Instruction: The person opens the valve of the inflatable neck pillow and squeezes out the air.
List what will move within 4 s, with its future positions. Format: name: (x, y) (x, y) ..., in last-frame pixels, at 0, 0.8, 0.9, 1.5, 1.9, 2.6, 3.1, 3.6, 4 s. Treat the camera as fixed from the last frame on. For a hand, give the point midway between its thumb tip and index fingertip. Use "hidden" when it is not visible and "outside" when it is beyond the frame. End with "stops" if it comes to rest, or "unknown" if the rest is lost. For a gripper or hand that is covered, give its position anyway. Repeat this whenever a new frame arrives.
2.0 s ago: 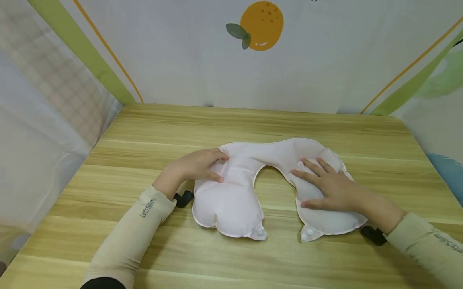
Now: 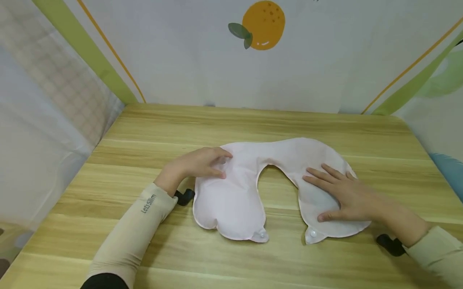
left hand: (225, 167) (225, 168) (225, 168) (225, 168) (225, 168) (225, 164) (243, 158) (272, 155) (296, 158)
right hand: (306, 198) (305, 200) (305, 200) (305, 200) (304, 200) (305, 196) (319, 179) (320, 182) (315, 189)

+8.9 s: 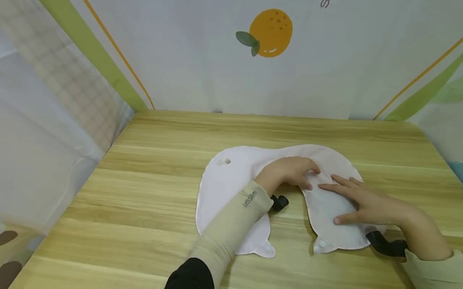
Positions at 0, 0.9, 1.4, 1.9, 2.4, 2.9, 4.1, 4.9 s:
right hand: (324, 204) (324, 203) (325, 200) (325, 200) (336, 182) (331, 173) (328, 180) (328, 180)

